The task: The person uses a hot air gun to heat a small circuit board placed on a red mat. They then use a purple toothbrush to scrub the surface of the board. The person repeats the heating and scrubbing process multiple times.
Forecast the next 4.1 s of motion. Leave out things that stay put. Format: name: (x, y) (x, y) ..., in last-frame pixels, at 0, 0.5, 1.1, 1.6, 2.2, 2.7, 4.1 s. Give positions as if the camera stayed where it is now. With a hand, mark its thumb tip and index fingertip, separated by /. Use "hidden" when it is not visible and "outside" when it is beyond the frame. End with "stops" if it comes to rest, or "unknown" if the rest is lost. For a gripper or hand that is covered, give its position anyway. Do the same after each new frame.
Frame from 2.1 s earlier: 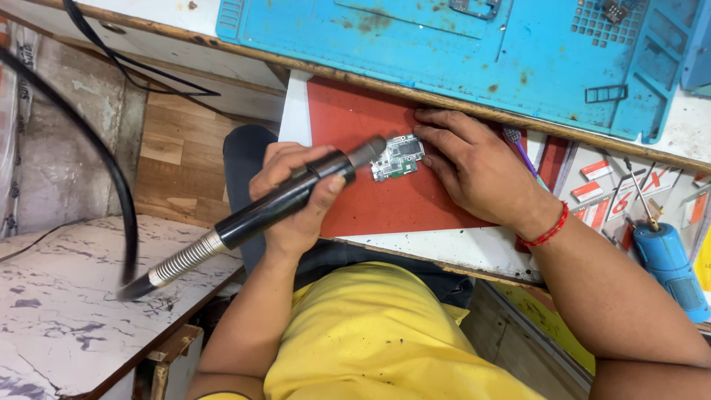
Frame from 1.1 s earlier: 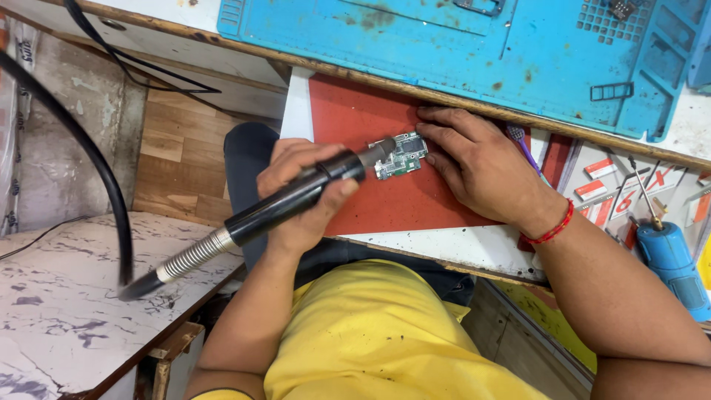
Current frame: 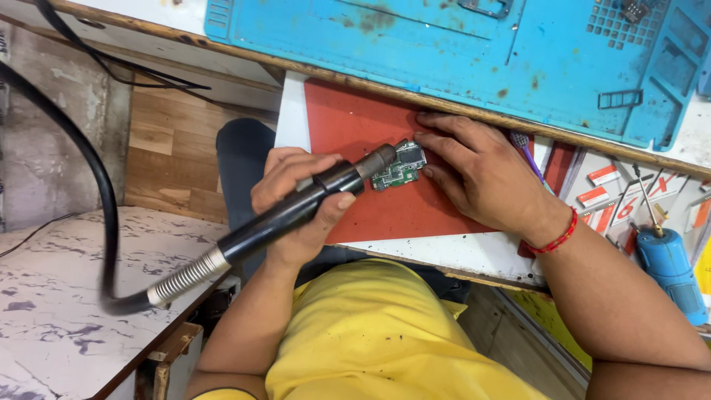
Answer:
black hot air gun: (289, 213) (281, 211) (294, 222) (293, 222) (297, 223) (300, 222) (305, 216)
left hand: (361, 209)/(342, 170) (350, 196)/(333, 168) (355, 206)/(340, 176) (354, 208)/(342, 178) (356, 204)/(340, 177) (360, 205)/(343, 173) (369, 208)/(346, 171)

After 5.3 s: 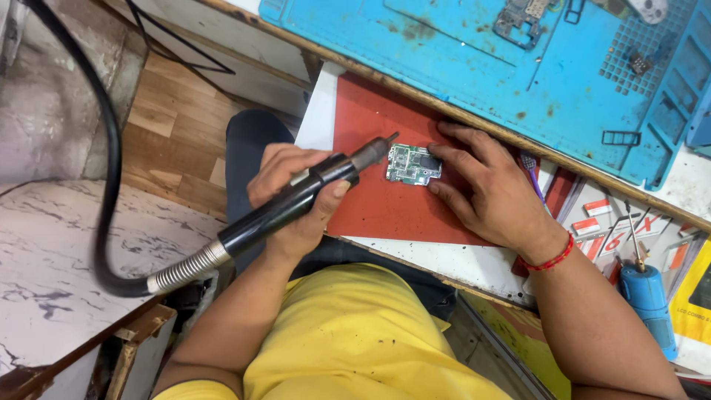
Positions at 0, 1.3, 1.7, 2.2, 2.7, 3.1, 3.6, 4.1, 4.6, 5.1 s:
black hot air gun: (289, 204) (307, 215) (296, 203) (298, 208) (297, 211) (309, 219) (311, 218) (301, 211) (304, 211) (309, 217)
left hand: (360, 198)/(337, 168) (370, 215)/(352, 174) (367, 205)/(347, 169) (368, 211)/(346, 171) (364, 216)/(347, 173) (370, 219)/(355, 181) (373, 225)/(360, 187) (365, 215)/(351, 181) (368, 213)/(353, 175) (374, 217)/(357, 175)

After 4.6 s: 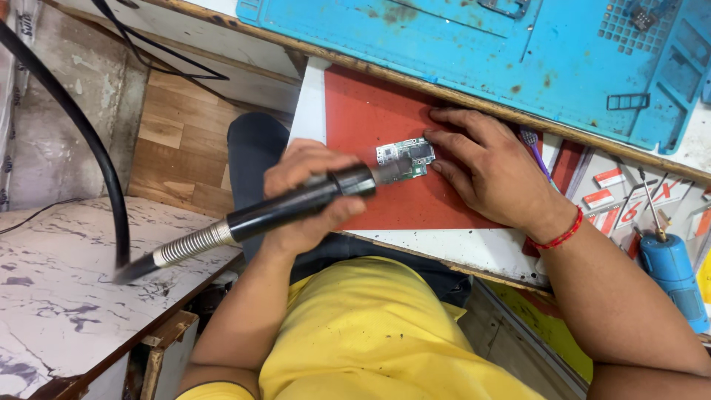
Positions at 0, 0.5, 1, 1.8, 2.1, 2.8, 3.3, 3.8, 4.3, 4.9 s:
black hot air gun: (300, 203) (306, 210) (308, 204) (309, 201) (317, 210) (309, 204) (301, 203) (301, 205) (302, 209) (307, 219)
left hand: (364, 201)/(347, 164) (370, 205)/(351, 164) (375, 206)/(355, 163) (376, 203)/(355, 159) (379, 205)/(357, 164) (371, 200)/(352, 160) (371, 200)/(350, 164) (368, 204)/(351, 167) (371, 211)/(351, 169) (362, 205)/(344, 170)

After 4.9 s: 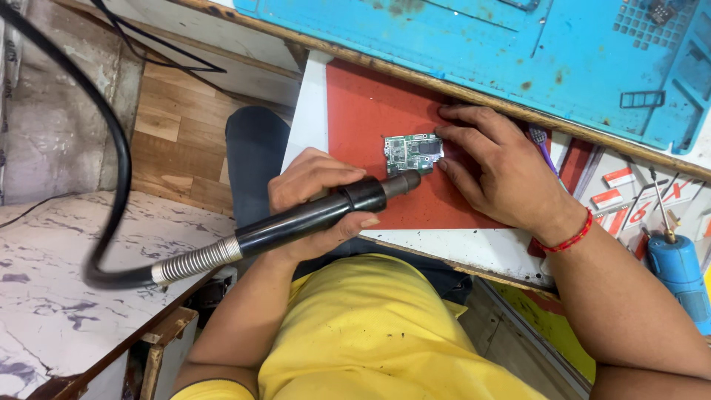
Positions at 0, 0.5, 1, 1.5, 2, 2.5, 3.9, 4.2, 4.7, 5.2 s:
black hot air gun: (310, 218) (308, 219) (312, 213) (313, 211) (314, 217) (298, 210) (308, 217) (302, 215) (291, 210) (296, 203)
left hand: (367, 204)/(348, 168) (371, 204)/(350, 167) (376, 207)/(355, 166) (377, 204)/(354, 161) (373, 216)/(357, 170) (362, 195)/(347, 168) (367, 199)/(345, 168) (364, 200)/(345, 167) (355, 195)/(337, 165) (361, 196)/(339, 163)

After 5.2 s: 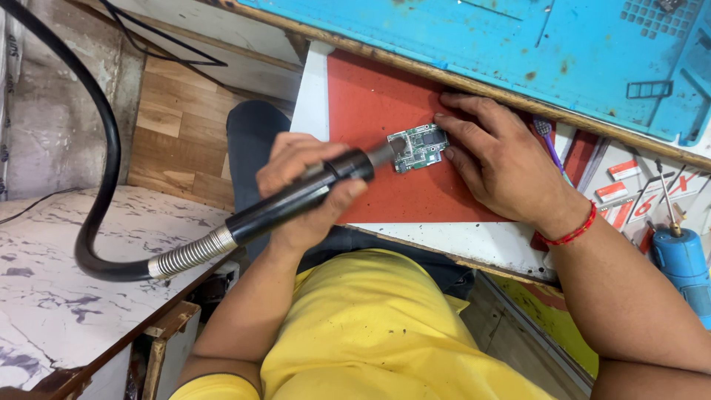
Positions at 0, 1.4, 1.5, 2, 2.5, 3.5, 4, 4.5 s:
black hot air gun: (299, 198) (310, 193) (320, 202) (314, 199) (298, 194) (309, 195) (311, 195) (315, 195)
left hand: (364, 190)/(342, 157) (382, 194)/(359, 151) (386, 197)/(362, 152) (379, 195)/(356, 152) (367, 186)/(349, 151) (379, 200)/(357, 159) (380, 199)/(361, 157) (385, 206)/(363, 158)

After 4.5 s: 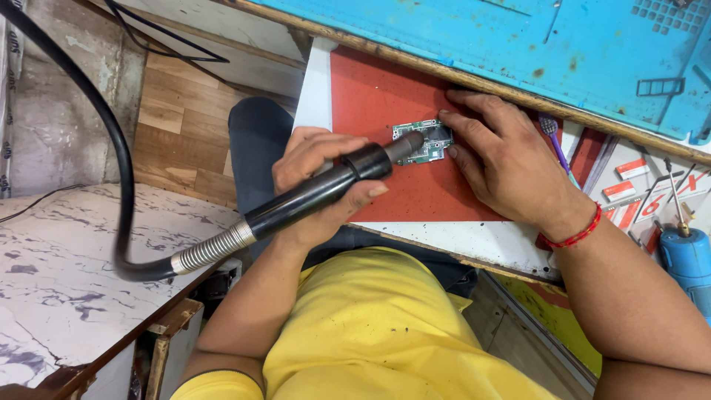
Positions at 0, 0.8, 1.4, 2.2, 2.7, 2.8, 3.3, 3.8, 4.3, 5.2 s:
black hot air gun: (318, 192) (309, 195) (304, 201) (298, 188) (297, 191) (312, 207) (314, 211) (308, 207) (309, 208) (308, 194)
left hand: (388, 203)/(366, 155) (377, 190)/(353, 147) (368, 185)/(344, 149) (371, 184)/(351, 151) (371, 186)/(345, 152) (374, 194)/(351, 157) (371, 200)/(353, 162) (369, 191)/(347, 161) (371, 192)/(348, 158) (379, 196)/(356, 153)
right hand: (454, 153)/(443, 114) (441, 169)/(441, 117) (448, 167)/(436, 116) (450, 163)/(439, 112) (451, 165)/(439, 114) (451, 165)/(437, 115) (449, 159)/(444, 110) (448, 160)/(443, 110) unknown

